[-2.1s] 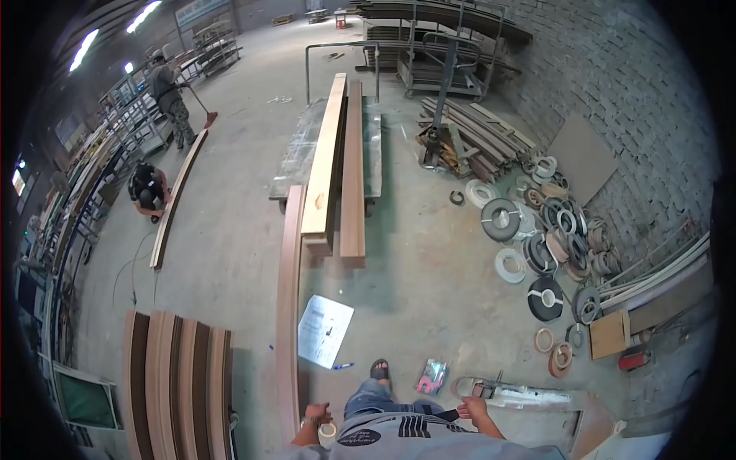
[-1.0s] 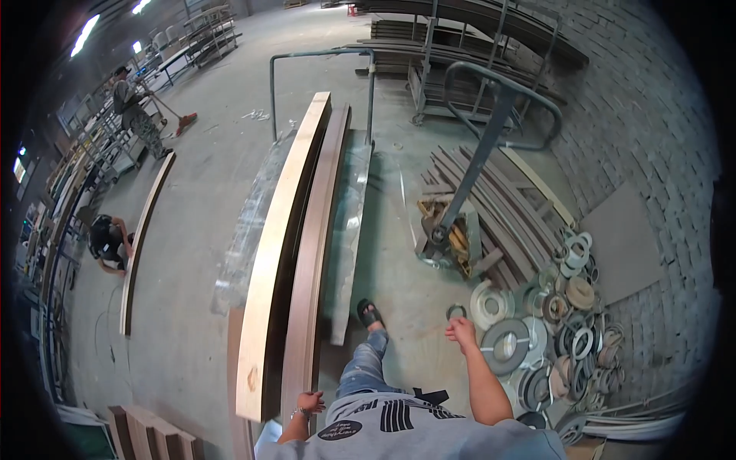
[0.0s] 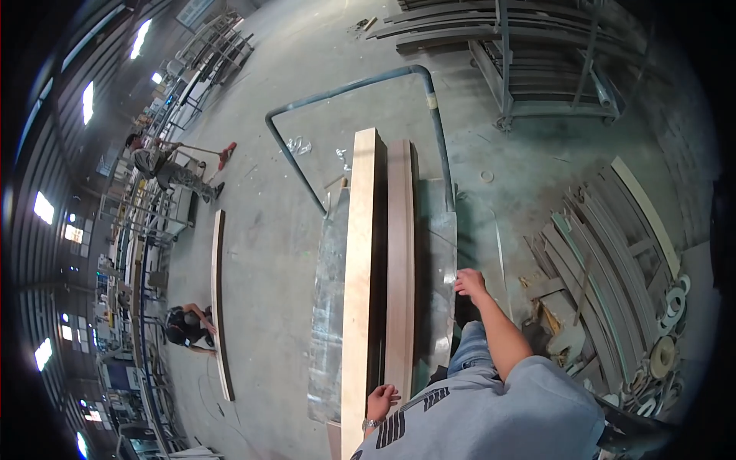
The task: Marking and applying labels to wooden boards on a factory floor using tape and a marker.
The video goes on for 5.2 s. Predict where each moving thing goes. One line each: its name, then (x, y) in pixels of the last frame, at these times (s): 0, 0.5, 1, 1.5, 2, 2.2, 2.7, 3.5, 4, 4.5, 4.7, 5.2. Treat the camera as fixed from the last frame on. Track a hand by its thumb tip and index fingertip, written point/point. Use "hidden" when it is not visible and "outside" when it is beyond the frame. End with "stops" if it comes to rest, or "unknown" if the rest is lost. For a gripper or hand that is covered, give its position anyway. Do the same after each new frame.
left hand: (390, 386)/(393, 387) (353, 307)/(356, 309) (338, 80)/(335, 85) (335, 77)/(339, 92) (343, 81)/(346, 92) (347, 82)/(350, 90) (440, 185)/(442, 197) (464, 284)/(469, 288) (451, 376)/(460, 371) (481, 437)/(483, 432) (519, 435)/(519, 430) outside
right hand: (457, 272)/(455, 273) (485, 216)/(485, 219) (433, 154)/(434, 149) (433, 151)/(433, 149) (436, 153)/(436, 151) (438, 157)/(438, 155) (482, 166)/(484, 163) (418, 189)/(420, 191) (383, 261)/(384, 260) (383, 354)/(386, 349) (385, 409)/(387, 403) outside

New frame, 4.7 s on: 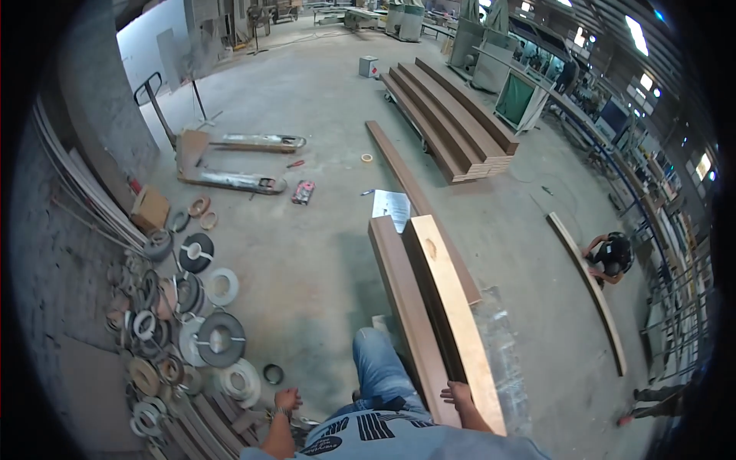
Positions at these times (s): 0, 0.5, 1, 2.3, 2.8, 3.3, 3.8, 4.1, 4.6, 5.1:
left hand: (296, 387)/(298, 391) (277, 334)/(278, 337) (258, 240)/(258, 243) (325, 98)/(323, 100) (346, 85)/(346, 85) (377, 72)/(376, 72) (428, 104)/(430, 105) (433, 111)/(438, 110) (430, 110)/(437, 109) (416, 115)/(421, 116)
right hand: (448, 383)/(446, 385) (376, 302)/(378, 310) (370, 231)/(369, 237) (356, 110)/(357, 113) (358, 90)/(357, 90) (374, 86)/(373, 87) (397, 100)/(395, 100) (433, 119)/(431, 126) (436, 121)/(433, 126) (422, 132)/(418, 136)

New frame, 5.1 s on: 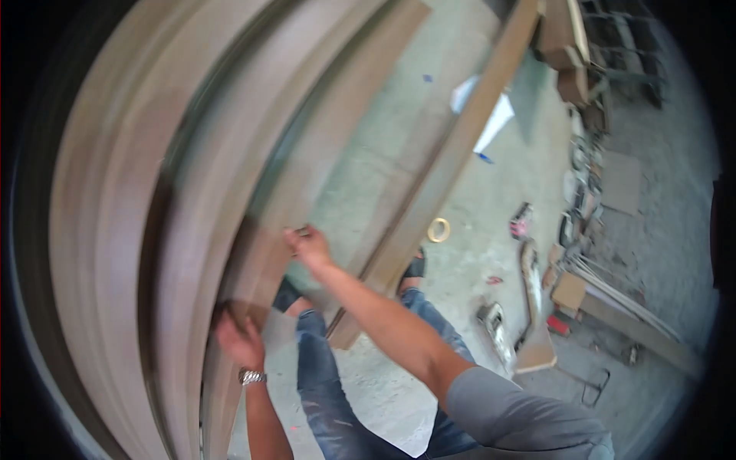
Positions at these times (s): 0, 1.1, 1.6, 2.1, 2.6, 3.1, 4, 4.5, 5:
bundle of long brown wooden boards: (276, 224) (288, 217) (290, 229) (323, 252) (493, 158) (513, 112) (439, 121) (384, 139) (419, 65)
left hand: (249, 319)/(225, 309) (255, 313)/(220, 307) (237, 346)/(215, 340) (244, 371)/(237, 369) (300, 426)/(275, 429) (423, 340)/(389, 365) (380, 198)/(355, 223) (374, 162)/(354, 182) (428, 200)/(408, 188)
right hand: (286, 229)/(295, 230) (289, 244)/(287, 248) (283, 267)/(292, 274) (321, 282)/(315, 281) (489, 160)/(464, 173) (519, 87)/(504, 86) (490, 121)/(488, 110) (496, 293)/(492, 291) (520, 303)/(514, 302)

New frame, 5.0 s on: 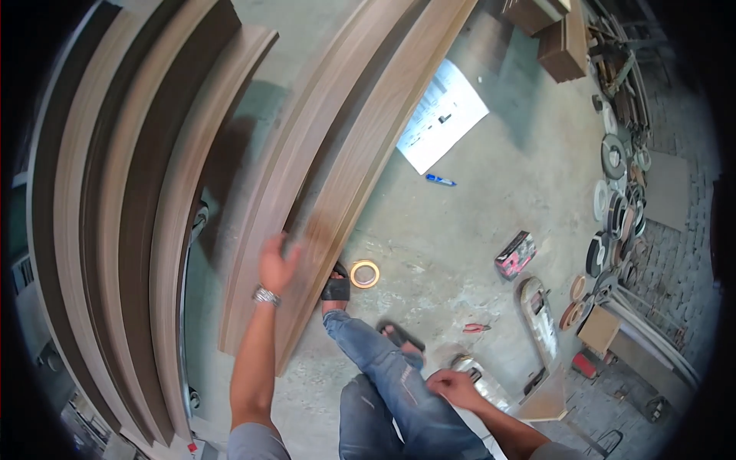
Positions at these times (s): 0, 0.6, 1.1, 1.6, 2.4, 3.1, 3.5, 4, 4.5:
roll of masking tape: (365, 274) (365, 274) (365, 274) (356, 279) (397, 203) (372, 145) (345, 162) (346, 172) hidden
left hand: (299, 246)/(282, 233) (460, 367)/(453, 364) (462, 319)/(459, 314) (378, 269)/(369, 281) (413, 226)/(395, 213) (377, 142)/(369, 151) (354, 138)/(348, 147) (354, 133)/(346, 142) (349, 140)/(340, 145)
right hand: (429, 388)/(428, 382) (562, 382)/(565, 378) (615, 274)/(614, 272) (517, 170)/(516, 168) (425, 139)/(414, 142) (373, 138)/(374, 137) (361, 121)/(363, 119) (366, 122)/(364, 112) (381, 148)/(359, 129)

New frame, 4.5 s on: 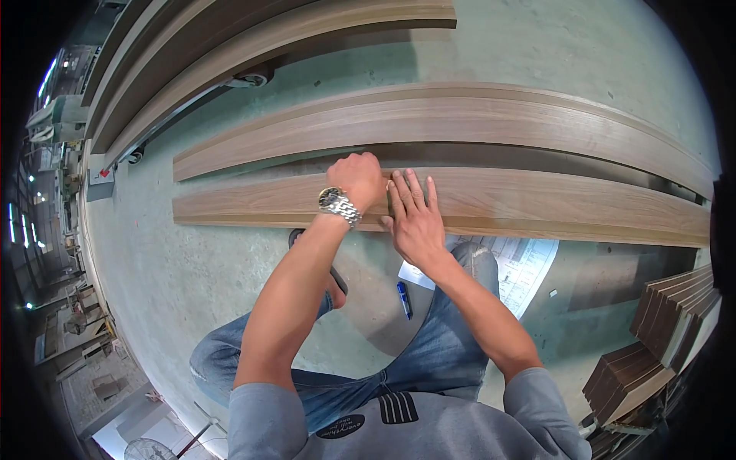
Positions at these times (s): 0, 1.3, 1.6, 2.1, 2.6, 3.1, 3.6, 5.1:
roll of masking tape: hidden (290, 212) (354, 181) (375, 170) (375, 170) (379, 154) (379, 167) (248, 256)
strip of masking tape: hidden hidden hidden hidden (407, 161) (416, 159) (405, 169) (386, 116)
left hand: (378, 180)/(367, 173) (288, 185)/(287, 188) (344, 166)/(354, 155) (380, 183)/(381, 142) (385, 176)/(382, 161) (390, 178)/(391, 161) (394, 180)/(387, 167) (244, 258)/(247, 256)
right hand: (386, 220)/(394, 184) (387, 225)/(395, 183) (391, 193)/(400, 164) (392, 168)/(393, 163) (450, 140)/(455, 126) (409, 166)/(409, 152) (402, 177)/(408, 173) (437, 117)/(461, 99)

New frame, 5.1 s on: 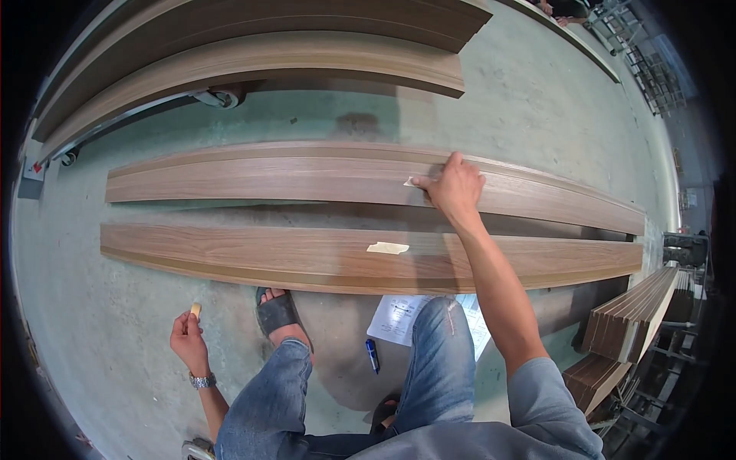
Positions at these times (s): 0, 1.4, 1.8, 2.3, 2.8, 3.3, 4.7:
roll of masking tape: (194, 313) (208, 321) (200, 330) stops
blue marker: (373, 354) (383, 345) (426, 272) (403, 267) (403, 269) (413, 270) (419, 269)
left hand: (189, 314)/(191, 312) (223, 306)/(213, 302) (256, 262)/(247, 249) unknown
right hand: (422, 180)/(447, 166) (381, 357)/(392, 350) (406, 264)/(413, 259) (385, 253)/(391, 251) (387, 256)/(393, 253) (395, 257)/(401, 254) (401, 257)/(408, 252)

